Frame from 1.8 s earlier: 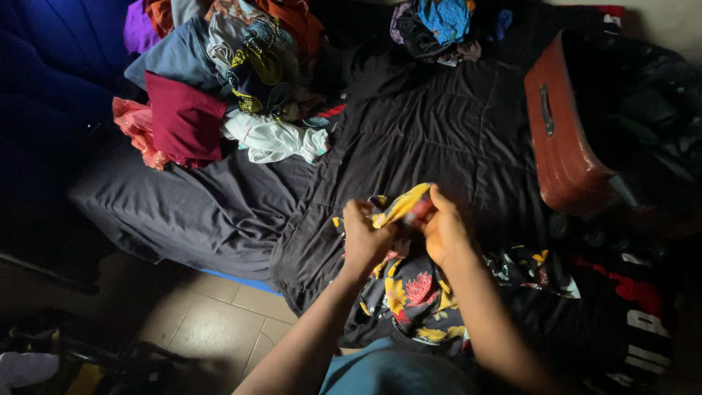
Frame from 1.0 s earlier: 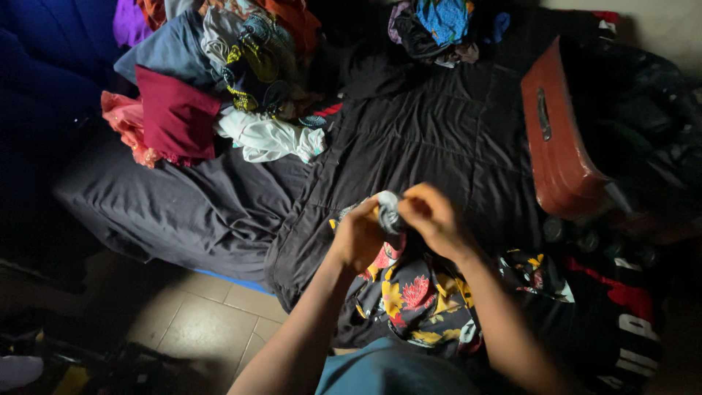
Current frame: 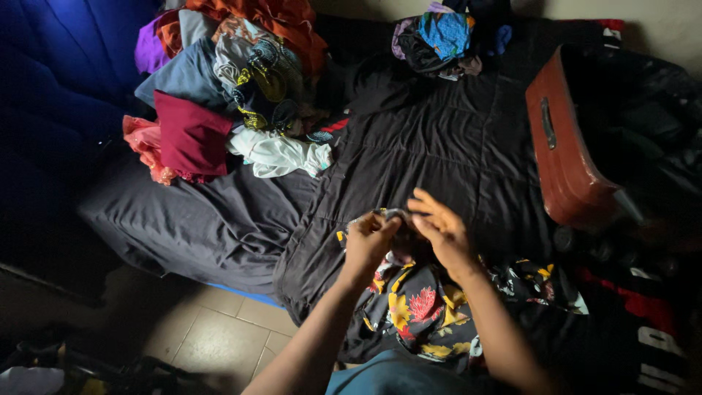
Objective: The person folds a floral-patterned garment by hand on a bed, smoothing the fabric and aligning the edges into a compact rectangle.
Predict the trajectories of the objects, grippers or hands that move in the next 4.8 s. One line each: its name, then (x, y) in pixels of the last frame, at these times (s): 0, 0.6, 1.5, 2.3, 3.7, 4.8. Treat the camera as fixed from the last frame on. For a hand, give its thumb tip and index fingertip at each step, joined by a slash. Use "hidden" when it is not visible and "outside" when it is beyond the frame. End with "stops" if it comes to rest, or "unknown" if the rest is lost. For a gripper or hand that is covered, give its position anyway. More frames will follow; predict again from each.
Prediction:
left hand: (395, 216)/(390, 228) (388, 235)/(387, 220) (403, 208)/(388, 202) (381, 194)/(392, 195) (406, 206)/(410, 208) (399, 219)/(398, 207)
right hand: (418, 218)/(417, 193) (432, 208)/(421, 211) (446, 196)/(444, 184) (441, 190)/(435, 195) (425, 205)/(429, 193) (410, 231)/(405, 199)

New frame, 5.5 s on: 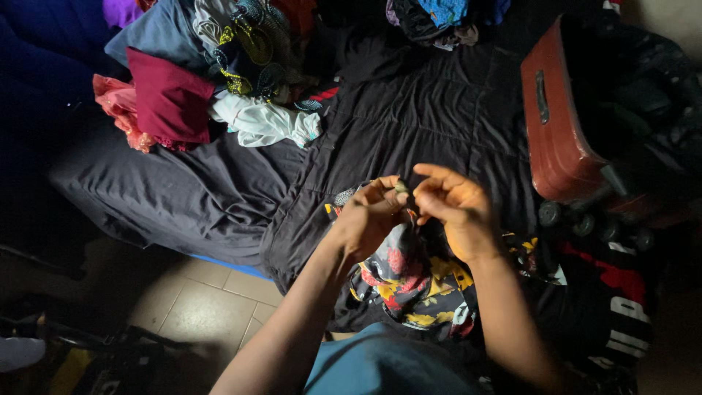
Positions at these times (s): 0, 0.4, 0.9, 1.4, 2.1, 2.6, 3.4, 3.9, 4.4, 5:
dark floral shirt: (404, 269) (395, 266) (401, 208) (354, 185) (323, 203) (362, 216) (335, 217) (323, 216) (330, 216) (324, 216)
left hand: (402, 197)/(404, 186) (376, 145)/(376, 131) (355, 197)/(337, 179) (226, 74)/(232, 72) (382, 207)/(374, 197) (392, 157)/(397, 158) (384, 212)/(374, 199) (366, 198)/(388, 198) (374, 192)/(364, 178) (414, 212)/(396, 201)
right hand: (423, 197)/(418, 171) (404, 196)/(409, 194) unknown

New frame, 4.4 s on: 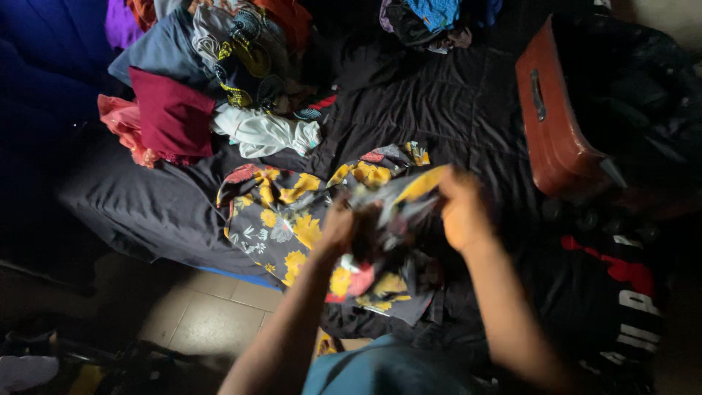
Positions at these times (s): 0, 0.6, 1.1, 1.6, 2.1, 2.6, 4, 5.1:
left hand: (371, 203)/(361, 189) (411, 222)/(393, 211) (408, 227)/(407, 228) (368, 208)/(382, 207) (360, 206)/(361, 202) (376, 231)/(370, 219) (372, 191)/(395, 196) (384, 203)/(391, 207)
right hand: (437, 177)/(431, 186) (425, 175)/(434, 200) (432, 189)/(426, 204) (407, 212)/(413, 221) (458, 163)/(442, 180) (426, 195)/(431, 208) (432, 198)/(430, 187) (413, 194)/(411, 182)

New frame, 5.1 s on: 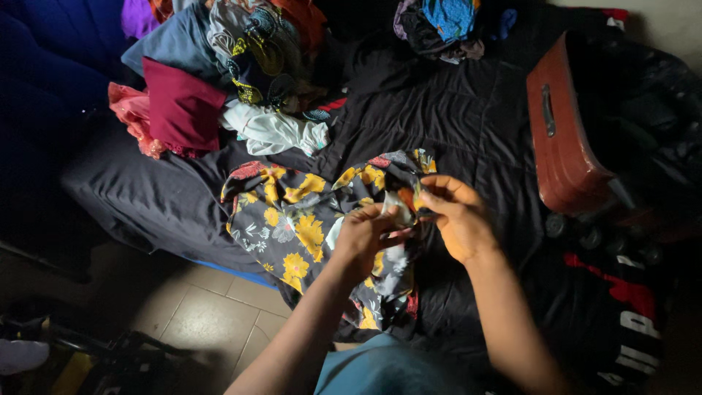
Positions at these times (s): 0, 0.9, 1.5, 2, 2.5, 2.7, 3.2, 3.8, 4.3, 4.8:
dark floral shirt: (324, 230) (322, 228) (323, 229) (324, 229) (322, 232) (321, 235) (343, 241) (331, 231) (359, 225) (397, 138)
left hand: (392, 206)/(399, 211) (400, 208)/(412, 215) (401, 210)/(413, 210) (421, 221)/(422, 214) (410, 205)/(412, 203) (403, 192)/(406, 187) (383, 252)/(370, 242) (374, 281)/(363, 257) (364, 160)/(357, 143) (317, 37)/(315, 20)
right hand: (422, 199)/(421, 186) (412, 213)/(416, 195) (421, 205)/(429, 186) (428, 211)/(424, 185) (429, 191)/(423, 181) (434, 179)/(433, 167) (612, 123)/(621, 110) (389, 252)/(389, 246) (402, 105)/(429, 110) (539, 1)/outside

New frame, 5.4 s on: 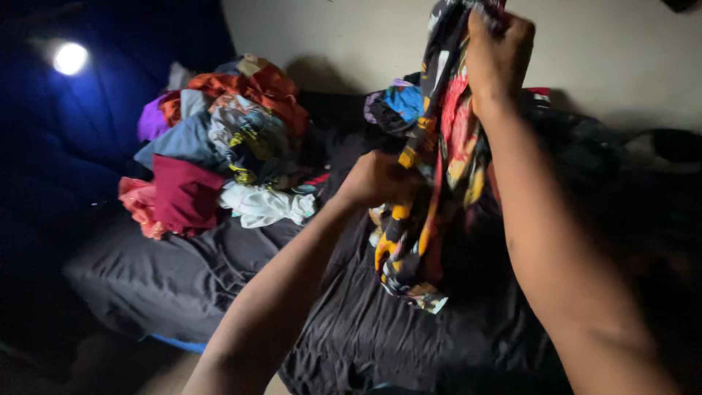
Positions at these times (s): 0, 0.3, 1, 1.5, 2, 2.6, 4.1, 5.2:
dark floral shirt: (433, 165) (448, 178) (395, 245) (373, 271) (368, 280) stops
left hand: (406, 161)/(406, 156) (336, 126)/(337, 122) (343, 174)/(336, 169) (378, 249)/(375, 243) (383, 261)/(384, 258) (383, 247)/(387, 245) (386, 247)/(390, 254) (388, 259)/(382, 250)
right hand: (475, 20)/(485, 28) (513, 52)/(536, 38) (467, 146)/(475, 155) (405, 234)/(397, 222) (397, 253)/(395, 232) (400, 258)/(401, 242) (402, 254)/(402, 243) (399, 256)/(399, 256)

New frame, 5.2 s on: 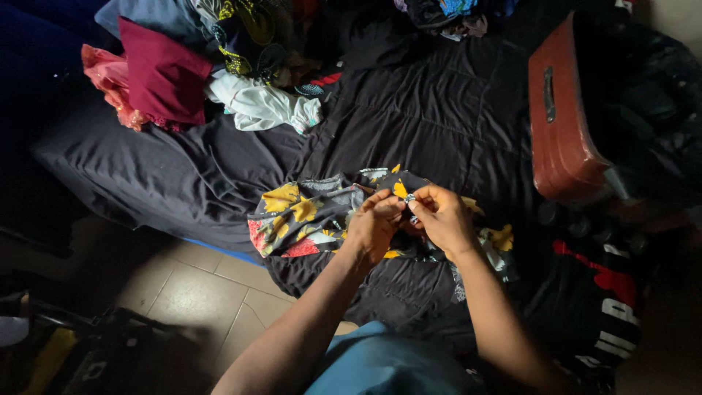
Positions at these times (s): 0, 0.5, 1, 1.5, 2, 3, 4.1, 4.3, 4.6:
left hand: (398, 204)/(392, 189) (405, 205)/(391, 185) (403, 205)/(394, 192) (397, 198)/(399, 189) (396, 200)/(395, 193) (381, 154)/(371, 144) (378, 199)/(382, 202) (370, 194)/(376, 198) (351, 179)/(370, 185)
right hand: (412, 203)/(411, 201) (416, 204)/(416, 205) (417, 208)/(417, 205) (404, 207)/(411, 207) (400, 206)/(404, 206) (410, 202)/(419, 191) (457, 171)/(468, 173) (458, 181)/(454, 181) (444, 201)/(438, 200)

